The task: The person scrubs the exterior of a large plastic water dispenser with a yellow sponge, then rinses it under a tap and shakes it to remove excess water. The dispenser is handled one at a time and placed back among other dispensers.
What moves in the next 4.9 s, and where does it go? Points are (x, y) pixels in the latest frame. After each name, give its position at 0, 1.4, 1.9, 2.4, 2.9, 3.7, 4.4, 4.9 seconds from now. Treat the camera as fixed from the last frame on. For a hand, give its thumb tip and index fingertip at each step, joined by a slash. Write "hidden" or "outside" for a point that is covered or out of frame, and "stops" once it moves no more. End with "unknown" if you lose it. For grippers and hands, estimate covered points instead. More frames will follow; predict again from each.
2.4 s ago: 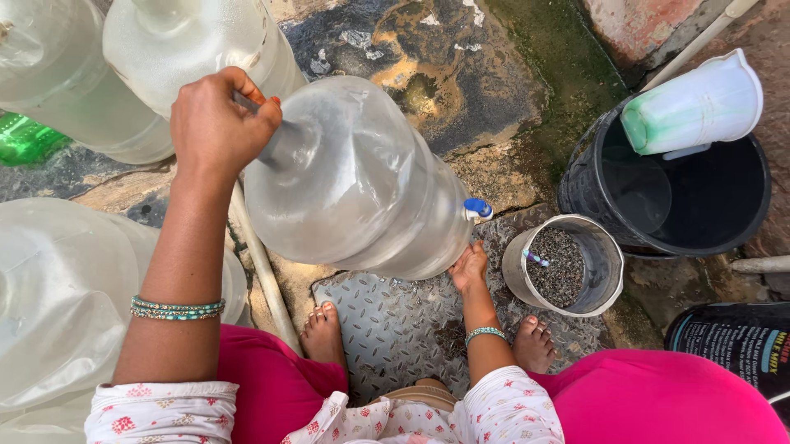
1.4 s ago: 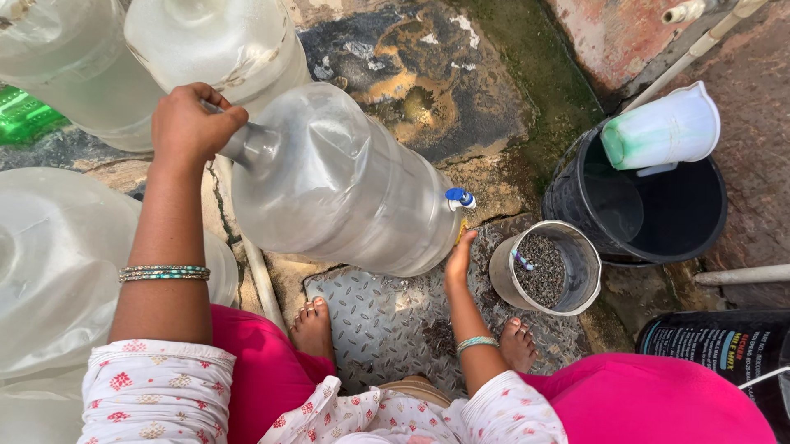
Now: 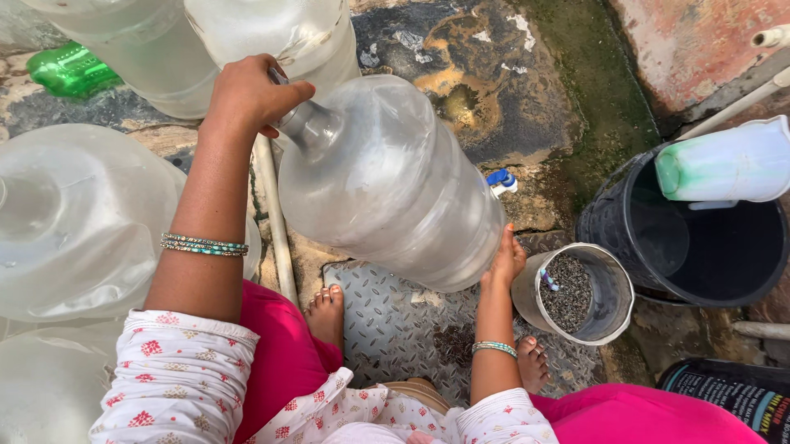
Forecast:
yellow sponge: hidden (521, 229) (516, 216) (510, 226) (497, 224) (475, 210) (450, 194) (412, 210)
left hand: (306, 91)/(280, 90) (298, 83)/(270, 85) (301, 84)/(271, 85) (303, 80)/(273, 84) (301, 80)/(272, 86) (304, 87)/(277, 90) (316, 83)/(289, 72) (321, 79)/(310, 83)
right hand: (511, 228)/(510, 235) (532, 223)/(535, 219) (518, 226)/(531, 204) (495, 229)/(503, 215) (483, 227)/(496, 216) (524, 267)/(483, 253) (429, 234)/(447, 191) (368, 262)/(407, 206)

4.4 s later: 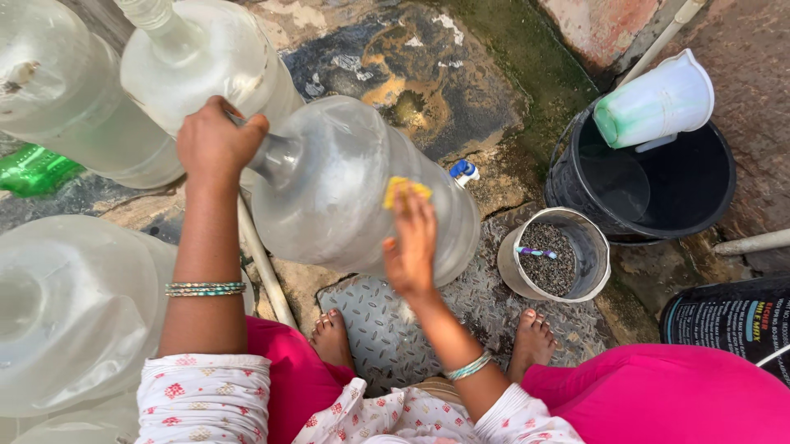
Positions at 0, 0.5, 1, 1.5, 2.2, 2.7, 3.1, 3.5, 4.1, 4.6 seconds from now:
large clear water dispenser with blue tap: (360, 191) (355, 199) (354, 201) (353, 207) (354, 193) (359, 189) (368, 180) stops
yellow sponge: (405, 192) (368, 216) (381, 132) (359, 129) (377, 166) (440, 191) (430, 193) (484, 225) (431, 211) (413, 207)
left hand: (259, 122)/(232, 119) (261, 118)/(253, 124) (294, 137)/(267, 127) (299, 142)/(276, 130) (296, 137)/(271, 127) (285, 138)/(260, 130) (274, 133)/(249, 127) (266, 135)/(242, 130) (258, 130)/(234, 126) (246, 128)/(229, 128)
right hand: (394, 233)/(403, 191) (339, 273)/(363, 213) (384, 170)/(381, 132) (326, 171)/(349, 133) (339, 225)/(351, 175) (424, 228)/(445, 190) (419, 236)/(433, 199) (479, 228)/(486, 214) (406, 247)/(426, 213) (497, 233)/(456, 232)

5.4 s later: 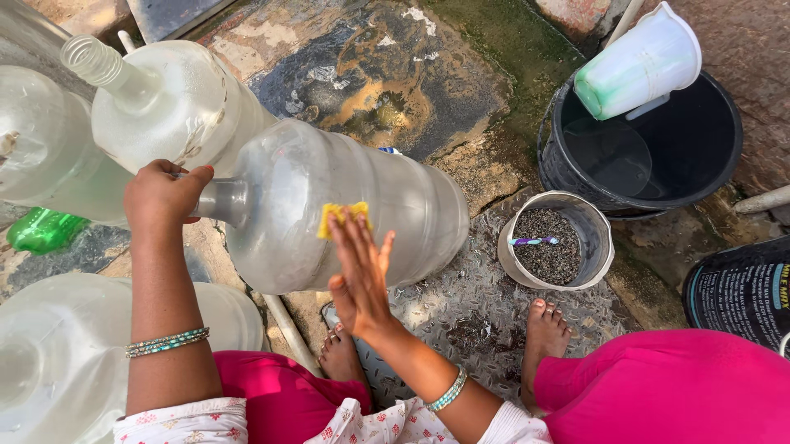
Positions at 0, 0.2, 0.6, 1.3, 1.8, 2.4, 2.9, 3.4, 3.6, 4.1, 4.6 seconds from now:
large clear water dispenser with blue tap: (342, 207) (343, 209) (343, 202) (344, 203) (335, 197) (343, 192) (342, 194) (337, 192) stops
yellow sponge: (343, 218) (393, 207) (418, 197) (368, 149) (378, 190) (434, 204) (473, 211) (471, 206) (464, 222) (468, 226) (475, 224)
left hand: (208, 172)/(185, 181) (208, 176)/(187, 181) (227, 178)/(220, 162) (254, 168)/(238, 162) (247, 169)/(231, 164) (246, 166)/(231, 168) (242, 170)/(228, 169) (243, 171)/(227, 170) (237, 166)/(221, 168) (237, 170)/(222, 171) (250, 169)/(232, 170)
right hand: (351, 273)/(354, 221) (372, 249)/(392, 208) (411, 233)/(420, 193) (377, 213)/(382, 152) (366, 248)/(388, 196) (420, 217)/(440, 193) (460, 220)/(478, 210) (474, 213)/(475, 204) (481, 229)/(465, 220) (480, 229)/(464, 222) (478, 229)/(474, 223)

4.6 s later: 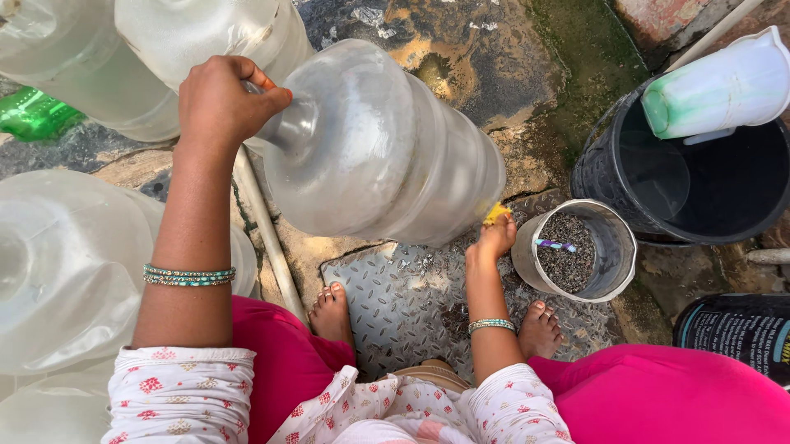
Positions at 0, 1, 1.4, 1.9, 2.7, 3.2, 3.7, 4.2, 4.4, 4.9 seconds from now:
large clear water dispenser with blue tap: (375, 147) (378, 146) (379, 141) (379, 147) (385, 145) (362, 176) (372, 172) (385, 177) (385, 176) (375, 158)
yellow sponge: (496, 213) (525, 182) (667, 164) (599, 125) (327, 146) (354, 56) (408, 116) (404, 136) (463, 136) (380, 139)
left hand: (286, 103)/(266, 99) (292, 102)/(272, 100) (302, 93)/(282, 89) (309, 91)/(288, 90) (314, 84)/(288, 73) (307, 85)/(300, 89) (290, 105)/(289, 99) (286, 117)/(294, 107) (289, 117)/(298, 107) (273, 96)/(279, 93)
right hand: (499, 219)/(495, 212) (546, 181)/(542, 177) (672, 165)/(680, 160) (603, 114)/(612, 104) (321, 209)/(321, 150) (334, 96)/(349, 62) (395, 184)/(415, 130) (421, 202)/(423, 133) (476, 156)/(464, 130) (403, 186)/(401, 130)

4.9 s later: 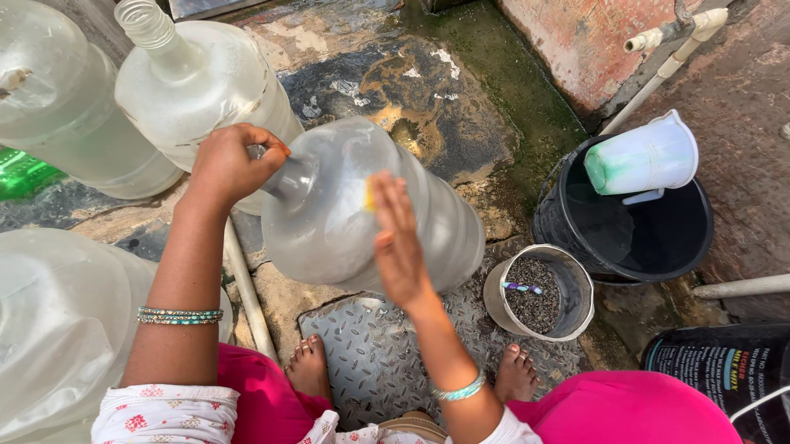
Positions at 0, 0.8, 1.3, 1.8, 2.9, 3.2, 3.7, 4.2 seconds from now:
large clear water dispenser with blue tap: (367, 210) (371, 210) (365, 199) (354, 217) (352, 230) (355, 239) (374, 216) (367, 214)
yellow sponge: (372, 194) (359, 239) hidden hidden (354, 244) (409, 138) (338, 234) (351, 212)
left hand: (278, 155)/(282, 153) (283, 159)/(285, 159) (270, 154)/(272, 154) (280, 150)/(250, 159) (293, 151)/(281, 132) (324, 156)/(316, 151) (330, 127)/(320, 133) (328, 129)/(318, 130)
right hand: (393, 234)/(389, 185) (328, 295)/(368, 232) (478, 258)/(477, 256) (481, 250)/(470, 249) (329, 274)/(344, 223) (407, 127)/(415, 121) (325, 270)/(334, 217) (316, 270)/(317, 213)

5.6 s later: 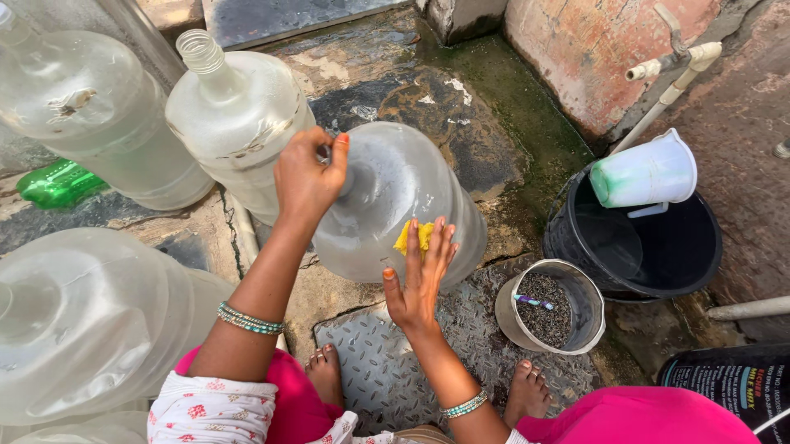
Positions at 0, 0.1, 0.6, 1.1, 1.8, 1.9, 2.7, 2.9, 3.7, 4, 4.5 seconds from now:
large clear water dispenser with blue tap: (395, 207) (402, 212) (387, 224) (385, 212) (392, 203) (391, 205) (379, 215) (378, 221) (378, 231) (379, 236) (392, 236)
yellow sponge: (417, 237) (423, 231) (494, 227) (461, 215) (472, 233) (496, 250) (407, 195) (473, 218) (473, 241) (413, 231) (364, 224)
left hand: (344, 135)/(331, 149) (335, 135)/(324, 153) (282, 145)/(278, 156) (279, 153)/(267, 165) (307, 156)/(291, 161) (304, 156)/(288, 161) (303, 163)/(285, 163) (302, 171)/(286, 169) (317, 168)/(299, 165) (329, 169)/(311, 162) (340, 164)/(323, 159)
right hand: (385, 270)/(416, 225) (392, 266)/(420, 217) (478, 220)/(488, 207) (449, 233)/(468, 212) (459, 248)/(484, 230) (484, 248)/(491, 245) (419, 234)/(422, 190) (470, 217)/(472, 211) (487, 235)/(474, 223) (382, 274)/(410, 219) (305, 292)/(352, 220)

